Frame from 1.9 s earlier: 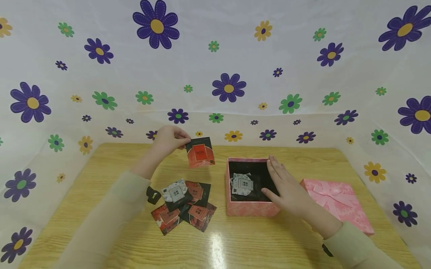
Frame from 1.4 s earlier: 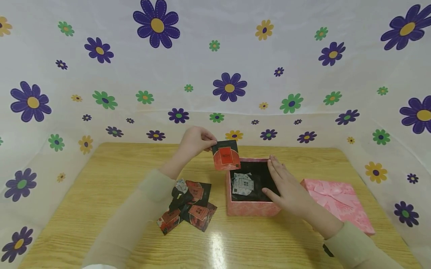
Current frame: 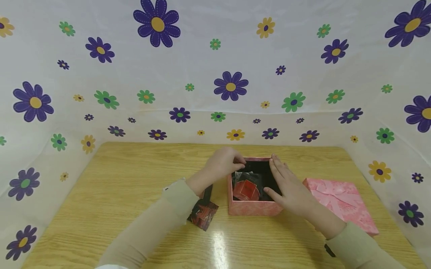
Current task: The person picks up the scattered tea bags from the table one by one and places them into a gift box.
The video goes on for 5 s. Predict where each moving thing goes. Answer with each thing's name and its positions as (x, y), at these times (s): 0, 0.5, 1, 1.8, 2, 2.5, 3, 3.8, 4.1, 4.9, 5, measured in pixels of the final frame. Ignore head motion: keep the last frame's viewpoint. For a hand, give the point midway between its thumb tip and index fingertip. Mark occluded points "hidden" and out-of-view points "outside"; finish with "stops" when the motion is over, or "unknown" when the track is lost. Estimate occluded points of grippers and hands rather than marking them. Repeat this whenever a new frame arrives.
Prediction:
grey and black tea bag: (179, 193) (179, 193) (179, 193) (179, 193) (179, 193) (177, 194) (177, 196) (187, 181) (198, 170) (241, 161) (244, 164)
left hand: (245, 164) (230, 162) (206, 166) (186, 173) (186, 174) (188, 177) (187, 177) (188, 160) (197, 150) (239, 140) (242, 144)

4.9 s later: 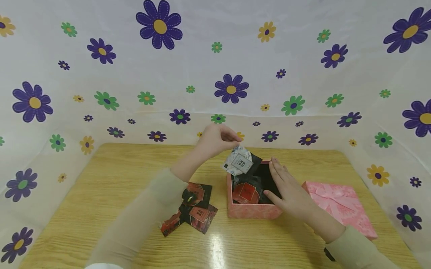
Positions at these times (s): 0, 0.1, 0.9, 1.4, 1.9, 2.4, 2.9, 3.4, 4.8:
grey and black tea bag: (242, 163) (244, 166) (245, 186) (246, 195) stops
red and black tea bag: (198, 194) (198, 194) (198, 194) (198, 194) (198, 194) (198, 194) (198, 194) (196, 194) (202, 159)
left hand: (240, 143) (243, 146) (249, 166) (235, 163) (211, 170) (195, 176) (192, 181) (194, 186) (194, 151)

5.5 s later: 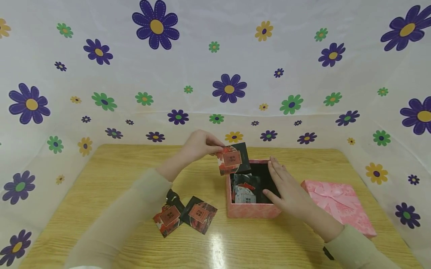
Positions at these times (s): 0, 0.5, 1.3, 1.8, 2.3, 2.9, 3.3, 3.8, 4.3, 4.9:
red and black tea bag: (232, 158) (249, 176) (254, 191) stops
red and black tea bag: (199, 215) (199, 215) (199, 215) (199, 215) (199, 215) (199, 215) (199, 215) (199, 214) (201, 211) (198, 192)
left hand: (224, 148) (244, 164) (243, 168) (223, 169) (204, 181) (199, 196) (198, 200) (200, 201) (203, 205) (198, 185)

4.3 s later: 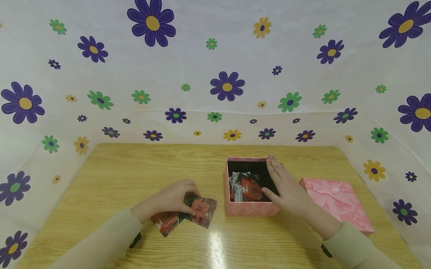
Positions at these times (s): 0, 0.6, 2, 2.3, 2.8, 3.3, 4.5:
red and black tea bag: (199, 210) (196, 191) (245, 175) (249, 182) (246, 193) stops
left hand: (201, 204) (197, 184) (244, 170) (248, 175) (248, 175) (233, 170) (181, 191)

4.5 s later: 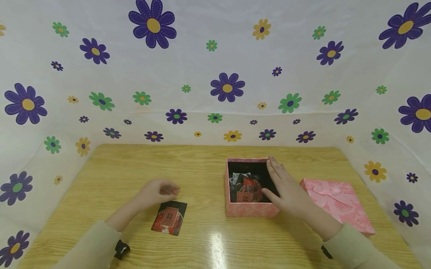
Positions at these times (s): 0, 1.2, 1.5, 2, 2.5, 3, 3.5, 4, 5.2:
red and black tea bag: (169, 217) (169, 216) (169, 216) (169, 214) (175, 208) (190, 187) (218, 172) (240, 174) (249, 190)
left hand: (181, 191) (173, 204) (173, 203) (171, 197) (175, 191) (189, 170) (216, 155) (237, 157) (249, 166)

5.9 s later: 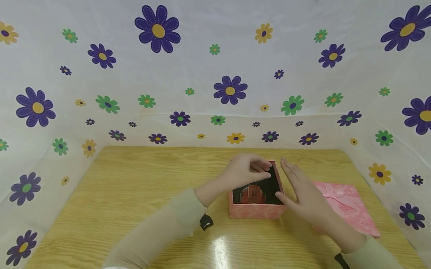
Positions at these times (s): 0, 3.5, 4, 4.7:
pink gift box lid with bow: (344, 207) (346, 200) (348, 182) (306, 165)
left hand: (270, 171) (324, 198) (322, 181) (282, 162)

